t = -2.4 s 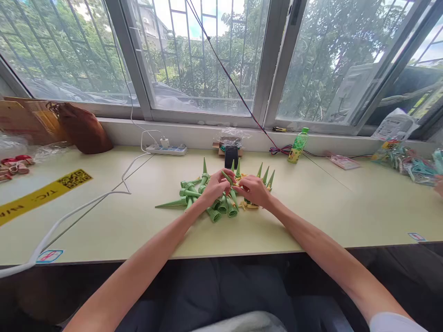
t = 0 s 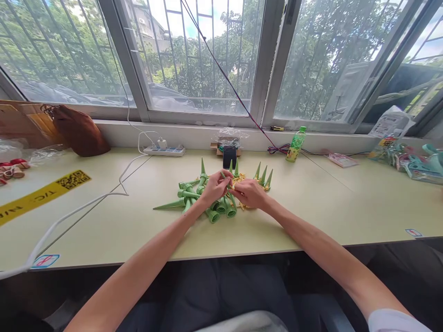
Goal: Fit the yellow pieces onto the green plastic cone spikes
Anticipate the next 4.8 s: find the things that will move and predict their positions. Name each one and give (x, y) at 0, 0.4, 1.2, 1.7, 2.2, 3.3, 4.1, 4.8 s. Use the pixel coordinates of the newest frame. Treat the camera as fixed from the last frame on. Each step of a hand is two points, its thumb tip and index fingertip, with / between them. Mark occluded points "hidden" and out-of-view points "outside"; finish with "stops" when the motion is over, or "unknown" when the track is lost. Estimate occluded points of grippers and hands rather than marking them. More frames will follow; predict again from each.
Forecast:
green plastic cone spike: (226, 179) (226, 179) (226, 178) (225, 177) (224, 175) (230, 179) (233, 176) (263, 147)
small yellow plastic piece: hidden hidden (232, 187) (232, 187) (231, 184) hidden (234, 180) (259, 154)
left hand: (233, 177)/(233, 179) (233, 177)/(233, 179) (233, 177)/(233, 178) (233, 176)/(232, 177) (232, 174)/(229, 177) (235, 179)/(237, 176) (232, 177)/(235, 177) (238, 189)/(240, 194)
right hand: (231, 191)/(241, 196) (231, 191)/(242, 197) (231, 191)/(243, 197) (231, 191)/(242, 197) (232, 188)/(241, 194) (234, 186)/(232, 174) (237, 182)/(237, 176) (260, 144)/(265, 147)

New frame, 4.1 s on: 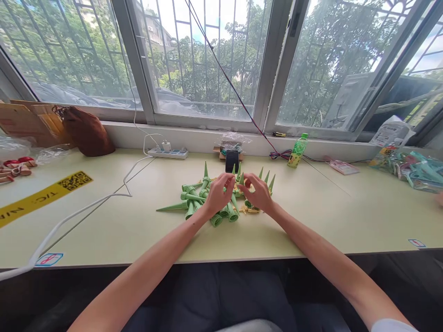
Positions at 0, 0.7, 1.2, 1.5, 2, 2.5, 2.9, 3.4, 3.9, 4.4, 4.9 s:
green plastic cone spike: (237, 180) (266, 153) (264, 163) (264, 164) (261, 170) (262, 168) stops
green plastic cone spike: (239, 171) (239, 171) (239, 171) (239, 171) (239, 171) (239, 171) (239, 175) (240, 171) (232, 180) (228, 175) (226, 174)
small yellow plastic piece: (237, 184) (262, 159) (262, 168) (262, 169) (260, 175) hidden hidden hidden hidden (261, 174) (261, 174)
left hand: (235, 181)/(238, 181) (241, 193)/(242, 198) (243, 197)/(242, 201) (243, 197)/(242, 202) (243, 197)/(241, 203) (243, 197)/(236, 205) (243, 197)/(234, 205) (241, 192)/(235, 201) (238, 186)/(235, 172) (236, 182)/(234, 177) (235, 181)/(232, 178)
right hand: (240, 185)/(240, 180) (263, 149)/(268, 152) (261, 156)/(267, 160) (261, 154)/(266, 159) (260, 162)/(266, 167) (252, 157)/(251, 156) (238, 167)/(237, 167) (241, 164)/(238, 167) (235, 167)/(234, 171) (242, 178)/(239, 178) (244, 187)/(240, 187)

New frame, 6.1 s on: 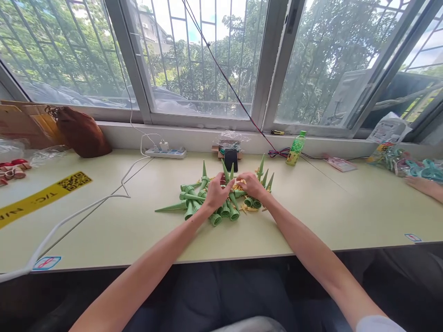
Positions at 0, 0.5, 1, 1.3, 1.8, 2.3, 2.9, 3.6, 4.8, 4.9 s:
small yellow plastic piece: (237, 180) (237, 179) (236, 175) (233, 174) (229, 177) stops
right hand: (237, 183)/(236, 183) (241, 181)/(239, 185) (240, 174)/(238, 177) (237, 174)/(233, 177) (232, 178)/(228, 178) stops

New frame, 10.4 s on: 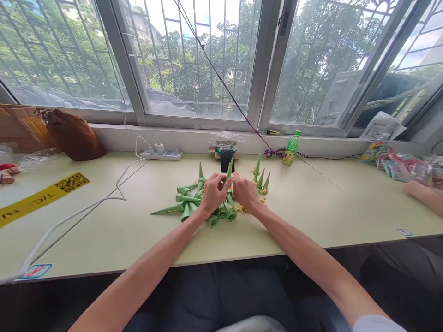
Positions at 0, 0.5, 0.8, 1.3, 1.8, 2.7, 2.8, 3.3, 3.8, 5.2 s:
green plastic cone spike: (229, 172) (231, 172) (233, 173) (234, 176) (234, 175) (231, 177) (231, 177) (231, 179) (231, 184) (231, 178)
left hand: (232, 179)/(231, 181) (231, 180)/(232, 181) (231, 181)/(233, 180) (231, 181)/(233, 178) (224, 174)/(223, 178) (229, 176)/(228, 182) (228, 176)/(227, 182) (229, 176)/(228, 181) (231, 178)/(230, 176) (231, 181)/(231, 172)
right hand: (235, 180)/(234, 179) (235, 182)/(235, 184) (234, 183)/(234, 186) (233, 183)/(233, 186) (237, 179)/(236, 183) (234, 184)/(234, 186) (234, 185)/(234, 186) (236, 186)/(234, 187) (236, 189)/(234, 186) (235, 184)/(235, 187)

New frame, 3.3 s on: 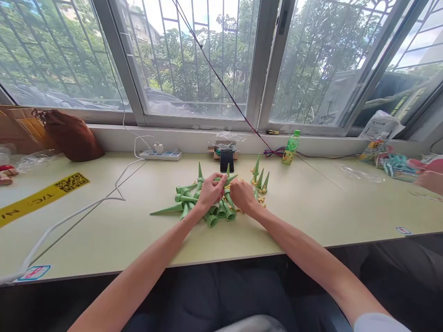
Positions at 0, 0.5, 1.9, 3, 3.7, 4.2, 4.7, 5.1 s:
left hand: (228, 176)/(227, 181) (230, 178)/(229, 176) (230, 181)/(231, 171) (231, 180)/(235, 170) (227, 176)/(231, 172) stops

